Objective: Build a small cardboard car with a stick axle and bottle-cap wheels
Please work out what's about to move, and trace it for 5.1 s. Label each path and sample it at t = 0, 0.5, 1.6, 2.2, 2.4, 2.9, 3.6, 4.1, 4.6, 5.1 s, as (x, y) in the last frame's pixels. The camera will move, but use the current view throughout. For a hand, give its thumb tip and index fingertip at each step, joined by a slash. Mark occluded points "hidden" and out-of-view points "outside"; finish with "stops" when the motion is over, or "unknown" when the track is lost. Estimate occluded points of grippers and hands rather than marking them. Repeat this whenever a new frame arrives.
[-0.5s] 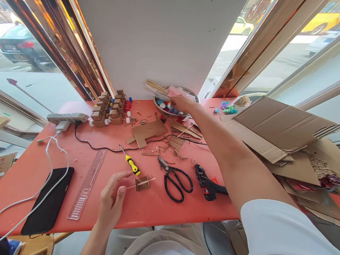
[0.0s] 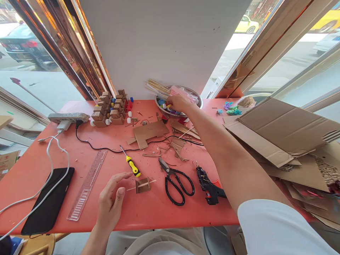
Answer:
yellow and black screwdriver: (131, 164) (131, 164) (131, 164) (131, 164) (131, 164) (131, 164) (127, 160) (133, 149) (142, 205) (148, 211)
white bottle cap: hidden hidden (152, 208) (144, 200) (142, 194) (130, 193) (107, 189) (104, 180) (115, 181) (121, 185)
white bottle cap with printed top: hidden hidden (160, 207) (153, 201) (153, 194) (161, 161) hidden hidden (158, 174) (158, 174)
left hand: (121, 185)/(130, 176) (124, 186)/(132, 176) (130, 223)/(139, 197) (143, 204)/(147, 184) (143, 199)/(142, 185) (129, 200)/(129, 180) (98, 189)/(113, 179) (98, 170)/(108, 175) (107, 176)/(123, 169) (112, 176)/(124, 177)
right hand: (168, 109)/(164, 105) (166, 106)/(164, 103) (151, 214)/(143, 217) (145, 209)/(139, 203) (146, 201)/(141, 195) (156, 166)/(150, 160) (127, 169)/(128, 166) (138, 156)/(130, 150) (143, 203)/(133, 189) (150, 207)/(138, 191)

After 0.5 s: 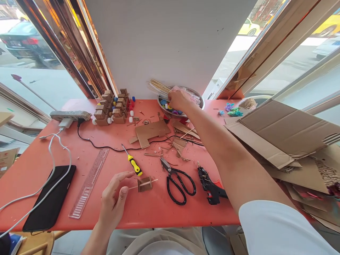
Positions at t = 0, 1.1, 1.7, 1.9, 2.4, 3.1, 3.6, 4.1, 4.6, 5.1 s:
yellow and black screwdriver: (133, 162) (133, 162) (133, 162) (133, 162) (133, 162) (129, 159) (136, 148) (145, 203) (152, 209) (150, 227)
white bottle cap: hidden (155, 206) (147, 198) (145, 193) (133, 192) (110, 187) (106, 178) (118, 180) (125, 184) (125, 196)
white bottle cap with printed top: hidden (163, 208) (156, 202) (156, 195) (162, 161) hidden hidden (160, 175) stops
left hand: (127, 184)/(133, 175) (134, 222)/(142, 196) (147, 202)/(149, 183) (147, 197)/(145, 183) (133, 199)/(132, 178) (102, 187)/(116, 177) (100, 168)/(110, 173) (111, 174)/(125, 167) (116, 174)/(128, 175) (123, 198)/(132, 186)
right hand: (168, 106)/(165, 103) (154, 213)/(146, 215) (148, 207)/(143, 201) (149, 199)/(144, 194) (157, 165)/(152, 159) (129, 168)/(129, 165) (141, 155)/(133, 149) (145, 202)/(135, 188) (153, 206)/(140, 190) (150, 215)/(138, 218)

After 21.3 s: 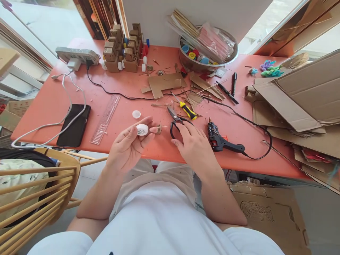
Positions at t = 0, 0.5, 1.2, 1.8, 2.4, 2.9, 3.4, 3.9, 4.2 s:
small cardboard chassis with stick axle: (156, 130) (156, 130) (156, 129) (157, 128) (157, 129) (164, 136) (161, 135) (158, 135) (157, 135)
white bottle cap with printed top: (142, 130) (162, 141) (179, 136) (174, 123) (174, 125) (176, 130) (171, 131) (169, 131) (168, 131)
left hand: (140, 125)/(150, 123) (166, 143)/(174, 135) (151, 123)/(154, 131) (152, 123)/(155, 132) (152, 123)/(153, 133) (158, 129)/(159, 140) (154, 129)/(155, 140) (152, 131)/(151, 141) (150, 130)/(148, 142)
right hand: (173, 137)/(172, 126) (161, 144)/(156, 139) (177, 135)/(171, 129) (166, 125)/(161, 130) (168, 129)/(163, 120) (176, 138)/(170, 127) (164, 134)/(165, 130) (160, 137)/(162, 131) (158, 136)/(162, 132)

